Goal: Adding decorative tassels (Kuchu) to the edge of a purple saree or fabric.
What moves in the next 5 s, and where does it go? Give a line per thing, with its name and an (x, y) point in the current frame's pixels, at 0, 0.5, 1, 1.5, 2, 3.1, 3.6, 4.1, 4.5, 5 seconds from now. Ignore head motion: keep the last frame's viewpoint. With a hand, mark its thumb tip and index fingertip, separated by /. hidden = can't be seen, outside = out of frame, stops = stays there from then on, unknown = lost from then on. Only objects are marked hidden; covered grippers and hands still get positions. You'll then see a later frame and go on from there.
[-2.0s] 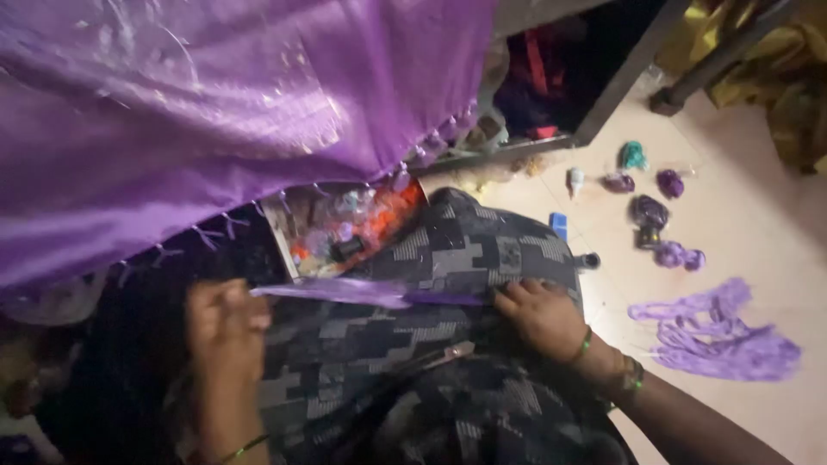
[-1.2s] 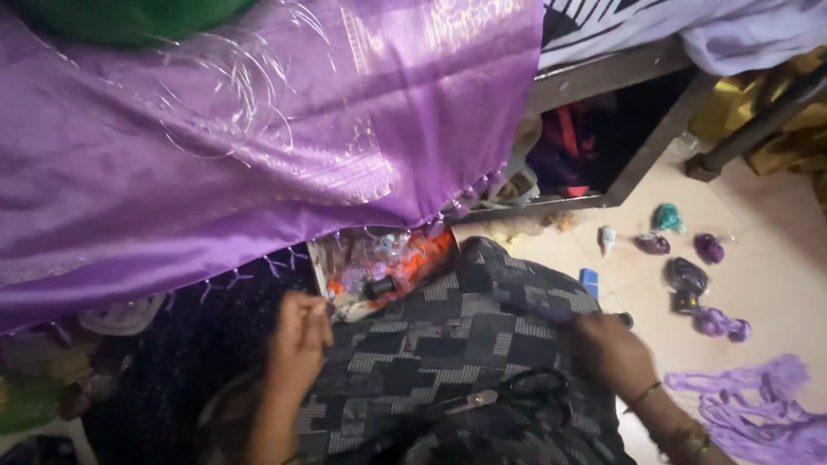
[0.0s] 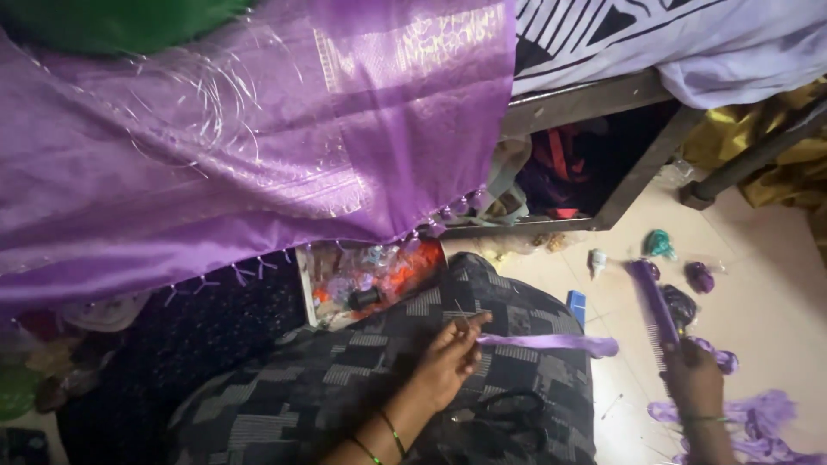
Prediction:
purple plastic comb: (654, 310) (598, 304) (507, 335) (553, 341) (611, 312) (545, 324) (549, 326) (582, 333) (582, 323) (549, 318)
lavender silk thread bundle: (548, 342) (535, 345) (511, 346) (511, 349) (515, 359) (506, 358) (493, 359) (493, 355) (468, 354) (454, 358)
thin metal needle: hidden (472, 340) (452, 330) hidden hidden hidden hidden hidden hidden hidden
left hand: (470, 327)/(477, 322) (467, 349)/(467, 354) (446, 354)/(448, 356) (442, 359)/(444, 362) (456, 371)/(458, 374) (451, 369)/(452, 371) (424, 355)/(426, 358) (412, 355)/(415, 357) (378, 352)/(382, 354) (360, 369)/(364, 370)
right hand: (661, 346)/(661, 340) (604, 347)/(604, 347) (558, 366)/(562, 345) (582, 387)/(579, 357) (611, 369)/(612, 354) (573, 369)/(575, 344) (576, 373)/(578, 359) (563, 354)/(574, 344) (576, 343)/(591, 316) (594, 358)/(583, 333)

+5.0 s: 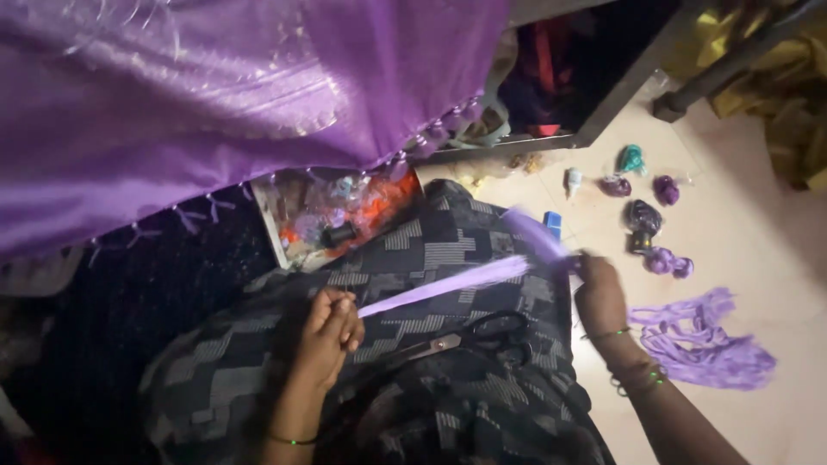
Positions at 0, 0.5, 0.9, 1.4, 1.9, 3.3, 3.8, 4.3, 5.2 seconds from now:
purple plastic comb: (540, 240) (579, 257) (509, 275) (561, 235) (497, 289) (434, 273) stops
lavender silk thread bundle: (446, 284) (474, 274) (465, 276) (446, 269) (327, 273) (462, 215) (526, 198) (516, 208) (429, 176)
purple silk saree: (239, 90) (239, 90) (239, 90) (239, 90) (239, 90) (239, 90) (239, 90) (199, 61) (220, 66)
left hand: (347, 300)/(352, 300) (384, 296)/(390, 298) (381, 298)/(386, 300) (355, 276)/(358, 277) (277, 270)/(277, 270) (458, 282)/(451, 220) (411, 267)/(395, 271) (405, 163)/(405, 174) (411, 166)/(421, 167)
right hand: (585, 277)/(576, 253) (596, 290)/(601, 266) (563, 299)/(561, 283) (584, 274)/(590, 264) (555, 282)/(552, 267) (502, 185)/(503, 160) (730, 85)/(725, 81) (516, 163)/(511, 154) (437, 174)/(432, 172)

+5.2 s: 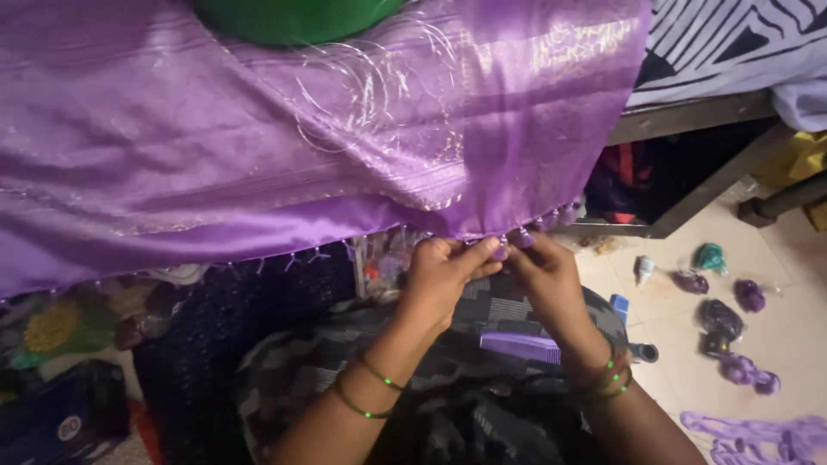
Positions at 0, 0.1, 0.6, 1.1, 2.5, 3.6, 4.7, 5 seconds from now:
lavender silk thread bundle: (501, 251) (499, 249) (504, 251) (509, 257) (513, 261) hidden (502, 282) (508, 273)
purple silk saree: (349, 142) (346, 142) (344, 142) (349, 144) (352, 146) (349, 146) (326, 152) (329, 152)
left hand: (491, 242)/(498, 243) (488, 239)/(494, 238) (468, 236)/(476, 233) (477, 246)/(481, 248) (488, 264)/(485, 263) (491, 266)/(486, 265) (502, 248)/(522, 256) (509, 255)/(523, 255)
right hand: (507, 249)/(502, 246) (510, 254)/(506, 248) (507, 271)/(503, 263) (516, 283)/(515, 272) (525, 253)/(517, 239) (516, 264)/(506, 250) (539, 267)/(537, 257) (540, 251)/(538, 241)

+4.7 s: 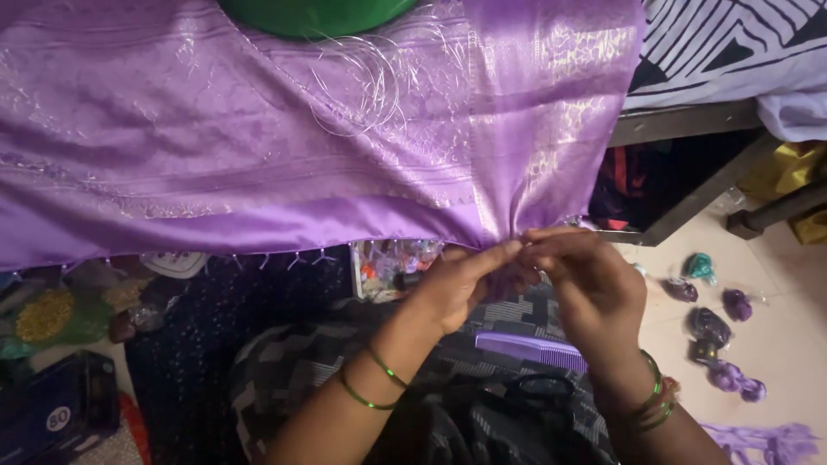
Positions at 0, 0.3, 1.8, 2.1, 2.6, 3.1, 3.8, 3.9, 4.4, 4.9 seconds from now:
lavender silk thread bundle: (507, 278) (512, 269) (520, 261) (523, 264) (513, 266) (528, 268) (546, 289) (547, 283) (552, 264) (591, 258)
purple silk saree: (351, 136) (354, 132) (366, 145) (366, 147) (358, 136) (365, 128) (376, 130) (376, 129) (361, 129) (367, 128)
thin metal needle: hidden hidden (544, 245) hidden hidden hidden (684, 361) (692, 346) (692, 271) (689, 257)
left hand: (507, 246)/(526, 255) (514, 253)/(527, 253) (507, 250)/(507, 260) (520, 268)/(503, 278) (525, 276)/(530, 257) (531, 284)/(538, 269) (498, 317)/(462, 223) (491, 304)/(503, 220) (477, 284)/(502, 264) (529, 254)/(538, 264)
right hand: (543, 262)/(542, 253) (544, 247)/(543, 238) (569, 226)/(586, 226) (565, 234)/(582, 233) (573, 241)/(579, 239) (627, 315)/(614, 305) (758, 367)/(777, 356) (762, 365)/(769, 353) (739, 265)/(755, 263) (742, 254)/(762, 253)

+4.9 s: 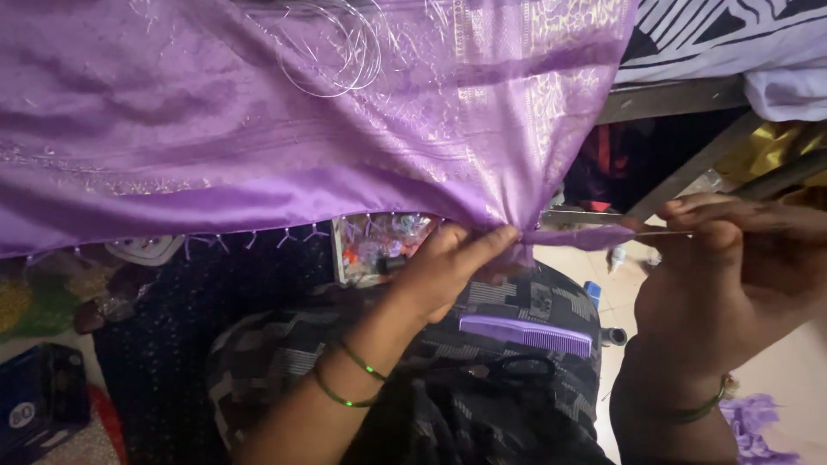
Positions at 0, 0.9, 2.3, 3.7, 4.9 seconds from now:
lavender silk thread bundle: (569, 239) (557, 242) (568, 310) (497, 295) (496, 263)
purple silk saree: (339, 110) (331, 109) (334, 108) (321, 97) (327, 108)
left hand: (508, 237)/(518, 247) (502, 263)/(505, 258) (470, 235)/(461, 206) (476, 255)/(488, 268) (486, 228)/(491, 233)
right hand: (715, 229)/(734, 227) (706, 225)/(706, 225) (770, 358)/(743, 361) (554, 345)/(542, 339) (503, 276)/(481, 289)

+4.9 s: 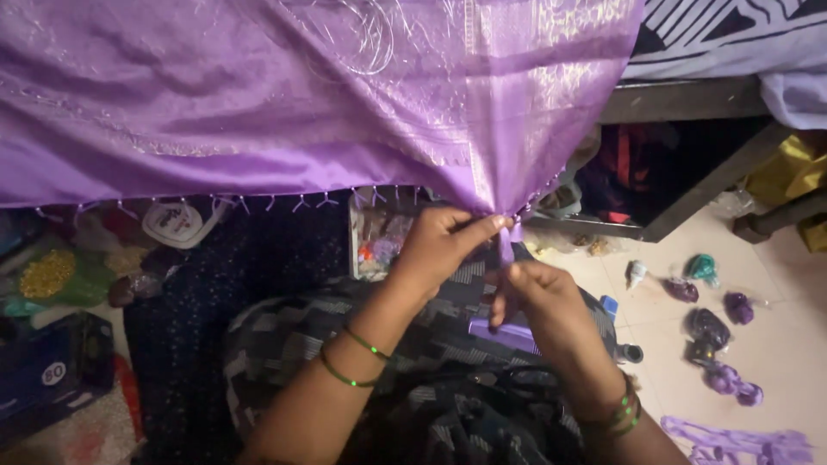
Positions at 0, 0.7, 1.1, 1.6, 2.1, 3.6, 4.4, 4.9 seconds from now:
lavender silk thread bundle: (505, 256) (514, 253) (501, 271) (491, 256) (479, 249) (485, 231) (506, 287) (506, 239)
left hand: (498, 219)/(503, 225) (493, 213)/(505, 218) (486, 232)/(494, 227) (489, 229)/(504, 234) (473, 248)/(488, 240) (481, 249)/(464, 237) (506, 220)/(506, 231) (493, 223)/(478, 244)
right hand: (512, 270)/(490, 281) (530, 276)/(511, 303) (516, 224)/(490, 239) (494, 274)/(480, 291) (501, 213)/(488, 210) (495, 223)/(482, 230) (509, 245)/(502, 252) (509, 241)/(501, 247)

